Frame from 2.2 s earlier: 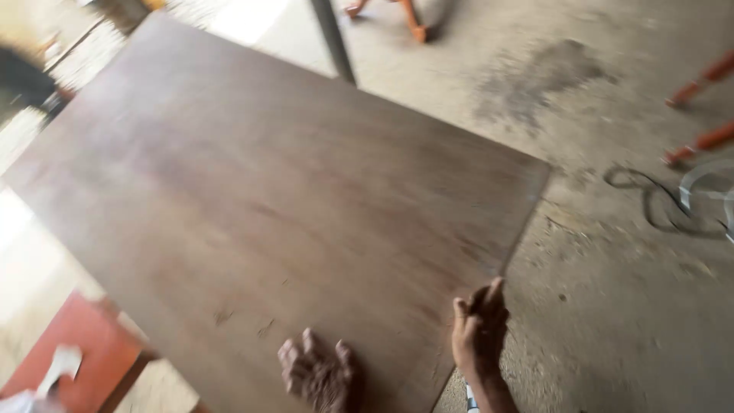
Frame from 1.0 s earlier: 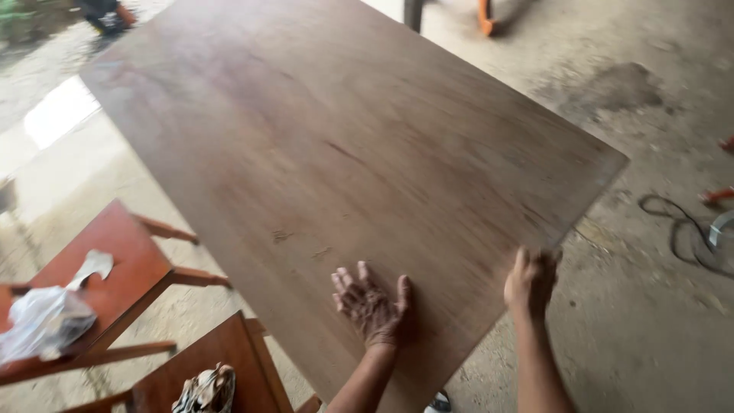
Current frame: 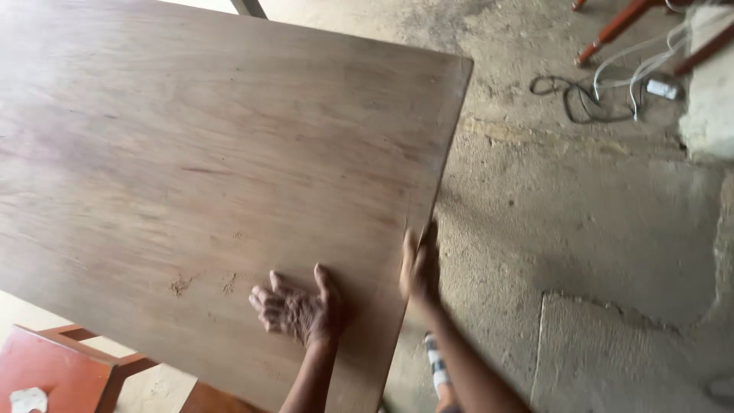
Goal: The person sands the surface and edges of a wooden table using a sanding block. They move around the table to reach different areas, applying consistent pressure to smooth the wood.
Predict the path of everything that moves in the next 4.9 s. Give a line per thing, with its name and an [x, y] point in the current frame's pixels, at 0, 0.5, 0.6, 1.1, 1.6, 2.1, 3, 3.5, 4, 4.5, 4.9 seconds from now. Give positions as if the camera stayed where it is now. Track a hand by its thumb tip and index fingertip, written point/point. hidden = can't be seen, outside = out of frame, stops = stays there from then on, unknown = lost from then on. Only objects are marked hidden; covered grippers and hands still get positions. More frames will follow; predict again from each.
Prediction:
sanding block: [423, 241] [390, 385] [400, 338] [402, 326] [405, 329] [403, 354] [406, 331] [404, 341] [402, 358] [406, 333] [412, 304]
left hand: [320, 265]/[266, 272] [318, 334]/[287, 301] [319, 337]/[287, 304] [322, 339]/[290, 306] stops
right hand: [409, 233]/[429, 215] [365, 382]/[396, 360] [383, 328]/[413, 308] [382, 323]/[412, 306] [389, 324]/[411, 306] [393, 353]/[400, 335] [408, 336]/[403, 325] [402, 347]/[401, 335] [402, 361]/[404, 344] [400, 348]/[401, 331] [409, 313]/[405, 305]

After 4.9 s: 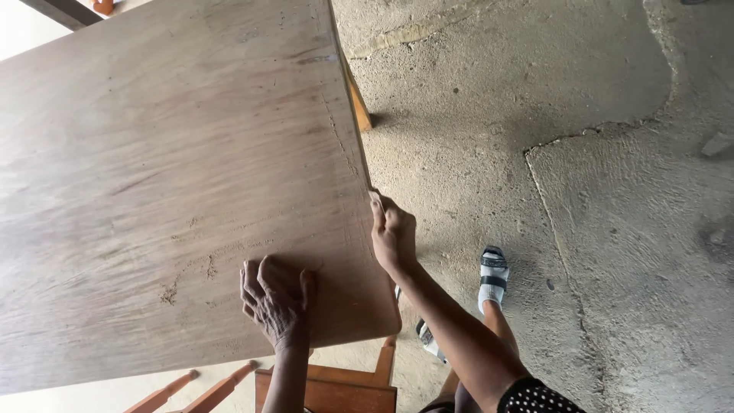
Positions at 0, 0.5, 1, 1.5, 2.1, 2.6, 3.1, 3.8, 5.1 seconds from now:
sanding block: [377, 202] [378, 203] [384, 222] [389, 213] [401, 270] [391, 219] [391, 230] [382, 180] [376, 133]
left hand: [306, 270]/[262, 255] [306, 269]/[263, 254] [305, 265]/[262, 251] [306, 269]/[262, 254] [306, 270]/[262, 254] [306, 268]/[263, 253] [306, 271]/[263, 255] [308, 203]/[263, 203] [305, 176]/[255, 184]
right hand: [377, 210]/[373, 209] [377, 215]/[372, 201] [385, 232]/[379, 224] [395, 208]/[387, 212] [397, 257]/[388, 271] [390, 222]/[391, 250] [394, 235]/[393, 245] [383, 181]/[381, 177] [373, 127]/[369, 150]

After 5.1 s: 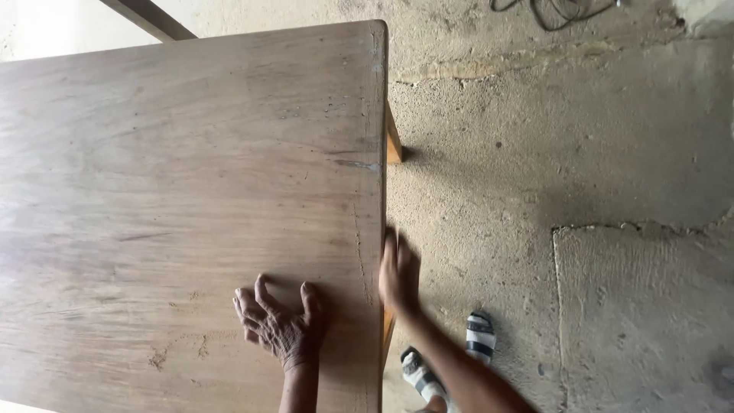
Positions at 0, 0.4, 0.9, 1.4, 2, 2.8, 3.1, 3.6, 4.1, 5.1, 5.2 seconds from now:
sanding block: [392, 240] [389, 172] [398, 106] [394, 92] [396, 110] [392, 72] [403, 128] [339, 237] [346, 131] [337, 137] [332, 133]
left hand: [306, 281]/[255, 275] [305, 285]/[255, 279] [308, 282]/[256, 274] [306, 222]/[262, 209] [312, 113]/[264, 106] [309, 109]/[261, 104] [307, 107]/[261, 99] [276, 145]/[238, 146] [314, 391]/outside [307, 373]/[289, 409] [315, 342]/[298, 379]
right hand: [390, 236]/[381, 253] [388, 175]/[380, 190] [396, 113]/[391, 133] [394, 90]/[389, 119] [395, 81]/[386, 94] [391, 60]/[381, 81] [409, 109]/[401, 115] [329, 137]/[317, 131] [332, 131]/[319, 127] [327, 140]/[309, 143] [323, 137]/[308, 142]

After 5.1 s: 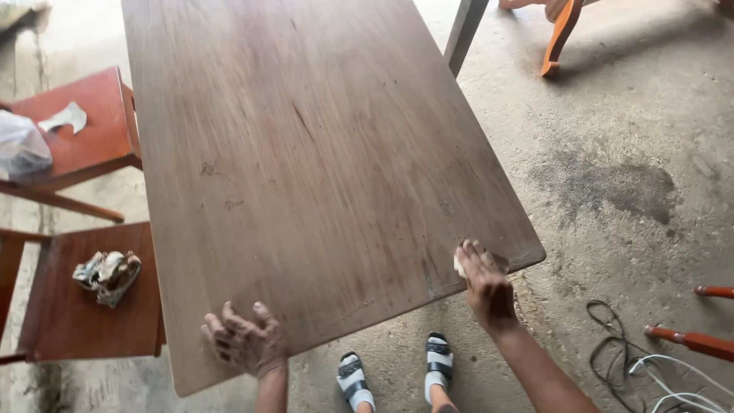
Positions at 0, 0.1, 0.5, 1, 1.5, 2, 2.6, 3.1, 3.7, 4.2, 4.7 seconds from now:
sanding block: [476, 264] [476, 257] [489, 263] [474, 262] [462, 257] [455, 259] [456, 276] [455, 274] [444, 246] [438, 238] [432, 221]
left hand: [261, 308]/[227, 306] [290, 304]/[255, 304] [317, 297]/[281, 298] [315, 298]/[279, 300] [312, 299]/[275, 302] [311, 296]/[274, 300] [310, 296]/[273, 297] [310, 294]/[272, 298] [313, 293]/[276, 295] stops
right hand: [470, 256]/[461, 241] [470, 250]/[460, 239] [478, 256]/[470, 244] [463, 248]/[451, 240] [453, 253]/[443, 243] [444, 252]/[435, 240] [447, 264]/[436, 257] [445, 268]/[439, 261] [436, 242]/[427, 237] [436, 246]/[431, 229] [429, 226]/[424, 212]

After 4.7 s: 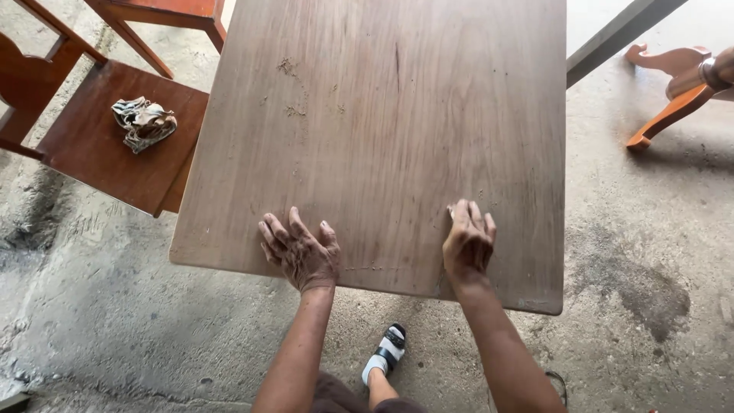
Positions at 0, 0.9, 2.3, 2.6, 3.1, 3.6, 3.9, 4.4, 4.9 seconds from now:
sanding block: [464, 219] [479, 232] [491, 276] [509, 238] [544, 240] [561, 235] [568, 230] [573, 221] [576, 300]
left hand: [321, 227]/[288, 210] [329, 231]/[297, 215] [325, 275]/[284, 282] [353, 275]/[348, 301] [353, 272]/[363, 301] [355, 272]/[362, 294] [356, 270]/[362, 293] [353, 275]/[370, 301] [353, 275]/[371, 297]
right hand: [459, 223]/[462, 207] [477, 234]/[468, 220] [489, 276]/[476, 259] [506, 249]/[498, 231] [544, 244]/[535, 231] [558, 240]/[552, 226] [562, 232]/[565, 218] [570, 233]/[569, 219] [574, 284]/[574, 269]

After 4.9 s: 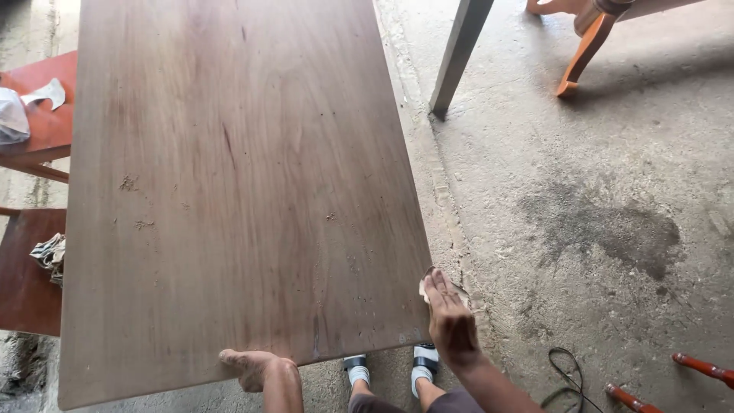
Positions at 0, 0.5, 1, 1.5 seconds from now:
sanding block: [439, 293] [435, 291] [424, 272] [418, 262]
left hand: [218, 350]/[262, 356] [218, 349]/[256, 362] [217, 351]/[251, 366] [214, 346]/[244, 359]
right hand: [434, 278]/[429, 262] [436, 287]/[428, 273] [420, 270]/[415, 259] [415, 263]/[410, 252]

